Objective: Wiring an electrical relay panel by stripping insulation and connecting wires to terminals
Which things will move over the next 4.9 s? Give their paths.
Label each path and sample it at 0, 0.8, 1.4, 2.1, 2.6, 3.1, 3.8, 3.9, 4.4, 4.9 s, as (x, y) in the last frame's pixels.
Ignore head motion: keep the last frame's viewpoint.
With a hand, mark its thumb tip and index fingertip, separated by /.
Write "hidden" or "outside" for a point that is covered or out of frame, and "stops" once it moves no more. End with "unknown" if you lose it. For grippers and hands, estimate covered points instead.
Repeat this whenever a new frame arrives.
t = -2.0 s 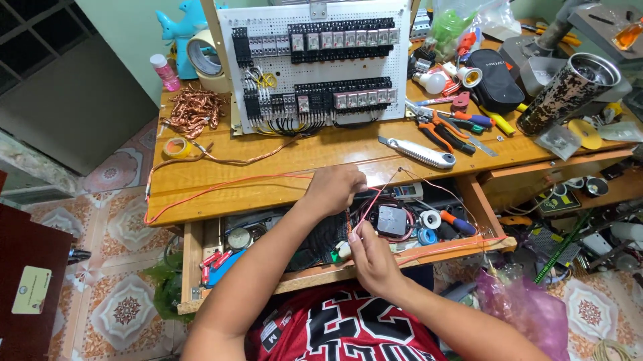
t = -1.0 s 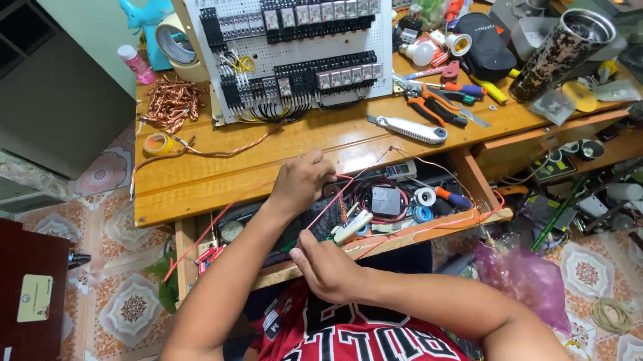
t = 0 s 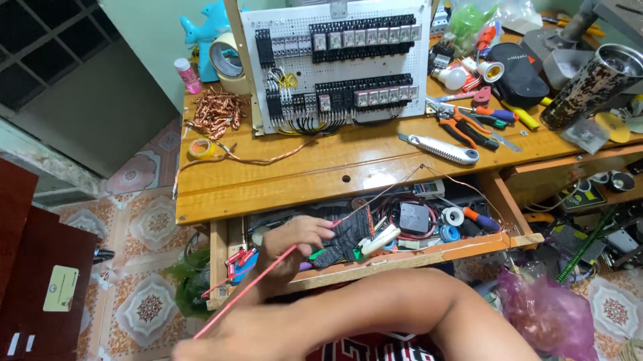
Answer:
thin copper wire: (367, 204) (314, 197) (328, 199) (339, 204) (314, 199) (309, 208) (316, 210) (317, 210) (303, 208) (303, 223)
red wire insulation: (246, 289) (96, 309) outside (234, 214) (116, 268) (88, 284) (170, 224) (177, 223) (156, 264) (118, 252)
left hand: (306, 253)/(322, 247) (139, 291)/(155, 277) (38, 321)/(68, 294) (242, 200)/(239, 206) (5, 269)/(10, 289) outside (142, 227)/(151, 215) (163, 220)/(172, 216) (129, 232)/(121, 241) (86, 251)/(79, 243)
right hand: outside (316, 197)/(323, 195) (246, 225)/(248, 223) (257, 211)/(252, 208) (228, 228)/(236, 226) (214, 245)/(220, 243) (211, 204)/(209, 204) (214, 202)/(211, 203) (192, 241)/(191, 240) (207, 260)/(205, 258)

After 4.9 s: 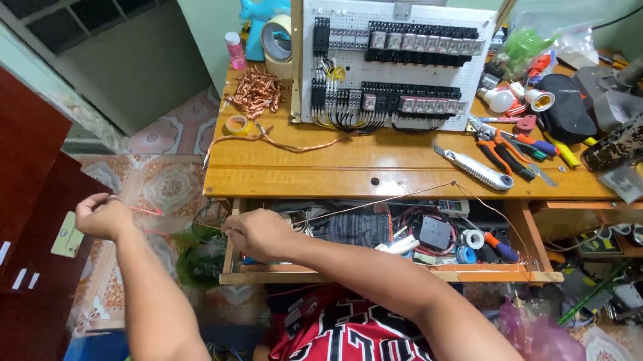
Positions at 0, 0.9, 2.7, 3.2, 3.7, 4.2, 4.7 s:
thin copper wire: (321, 216) (326, 226) (434, 181) (428, 188) (422, 184) (422, 184) (430, 174)
red wire insulation: (139, 210) (161, 183) hidden hidden hidden hidden hidden
left hand: (110, 202)/(105, 194) (149, 200)/(152, 189) unknown
right hand: (230, 233)/(226, 231) (248, 204)/(237, 201) (489, 193)/(489, 190) (459, 187)/(467, 201) (488, 152)/(493, 162) (491, 206)/(496, 216) (581, 144)/(578, 146)

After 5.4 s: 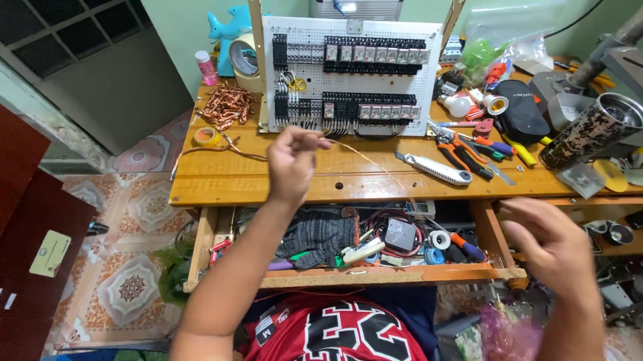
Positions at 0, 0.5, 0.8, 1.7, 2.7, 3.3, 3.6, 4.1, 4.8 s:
thin copper wire: (382, 168) (386, 145) (375, 145) (366, 141) (334, 176) (344, 172) (343, 173) (352, 166) (329, 142)
left hand: (316, 138)/(318, 143) (312, 138)/(316, 137) (324, 147)/(327, 146) (335, 177)/(347, 167) (326, 153)/(327, 141) (325, 157)/(332, 146) (323, 159)/(334, 146) (338, 184)/(354, 182) (307, 147)/(313, 129)
right hand: (507, 226)/(505, 204) (402, 165)/(386, 136) (404, 166)/(390, 147) (398, 133)/(391, 134) (345, 171)/(346, 169) (349, 184)/(353, 185) (350, 182)/(354, 184) (356, 160)/(358, 156) (353, 162)/(352, 156)

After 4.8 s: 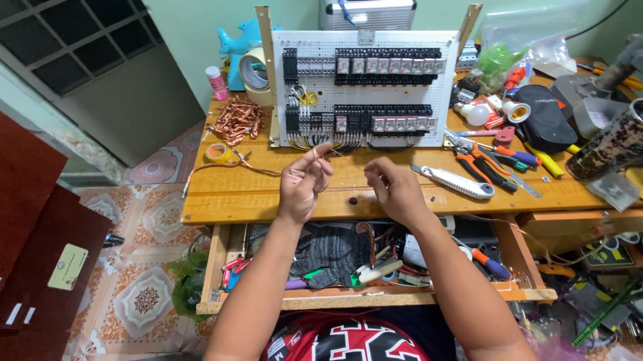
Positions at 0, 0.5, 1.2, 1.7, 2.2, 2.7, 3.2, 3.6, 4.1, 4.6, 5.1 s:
thin copper wire: (342, 156) (361, 177) (330, 188) (359, 176) (349, 168) (345, 188) (359, 180) (343, 167) (344, 183) (356, 182) (343, 174)
left hand: (320, 162)/(326, 143) (342, 188)/(355, 184) (325, 162)/(325, 142) (344, 181)/(353, 178) (326, 182)/(340, 167) (343, 174)/(348, 159) (350, 198)/(358, 197) (318, 174)/(335, 163) (338, 175)/(342, 162) (342, 204)/(356, 201) (346, 174)/(349, 158)
right hand: (367, 175)/(366, 170) (376, 170)/(373, 169) (344, 202)/(339, 200) (372, 171)/(371, 167) (362, 176)/(356, 170) (356, 195)/(347, 192) (367, 174)/(367, 169) (357, 182)/(348, 174) (355, 193)/(353, 191) (371, 173)/(364, 169) (352, 195)/(353, 195)

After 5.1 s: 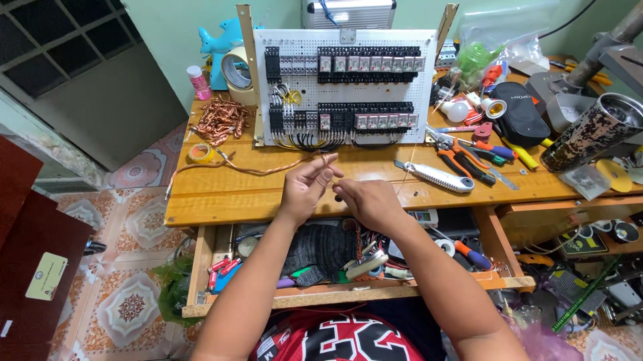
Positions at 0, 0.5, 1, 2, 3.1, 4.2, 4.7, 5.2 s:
thin copper wire: (330, 170) (344, 187) (326, 162) (342, 187) (335, 176) (334, 179) (334, 184) (335, 190)
left hand: (332, 170)/(335, 155) (341, 197)/(347, 198) (315, 174)/(327, 160) (342, 193)/(346, 198) (332, 173)/(336, 178) (332, 180)/(336, 182) (336, 193)/(340, 200) (338, 196)/(335, 181)
right hand: (338, 191)/(340, 192) (347, 183)/(352, 179) (345, 181)/(337, 172) (346, 179)/(345, 178) (349, 179)/(346, 177) (344, 183)/(344, 181) (338, 187)/(331, 179) (341, 190)/(341, 185)

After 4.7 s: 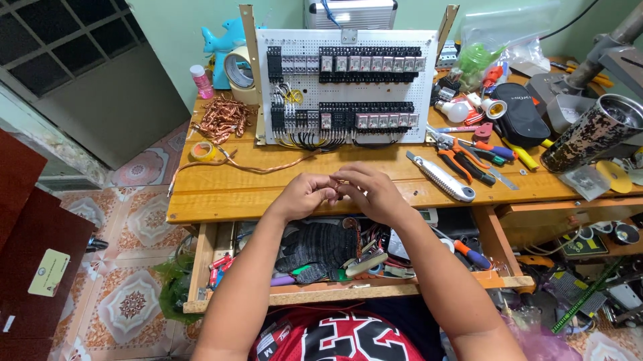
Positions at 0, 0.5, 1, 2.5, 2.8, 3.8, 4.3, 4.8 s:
thin copper wire: (336, 182) (337, 187) (340, 184) (337, 199) (334, 202) (345, 184) (342, 184) (340, 174)
left hand: (337, 190)/(341, 197) (339, 194)/(337, 178) (341, 187)/(338, 172) (338, 204)/(334, 204) (335, 208)/(331, 209) (344, 182)/(343, 195) (345, 183)/(339, 196) (339, 177)/(336, 186)
right hand: (340, 184)/(333, 176) (343, 187)/(343, 182) (343, 183)/(341, 182) (337, 198)/(340, 206) (333, 202)/(339, 205) (347, 184)/(347, 181) (344, 186)/(344, 181) (353, 176)/(353, 171)

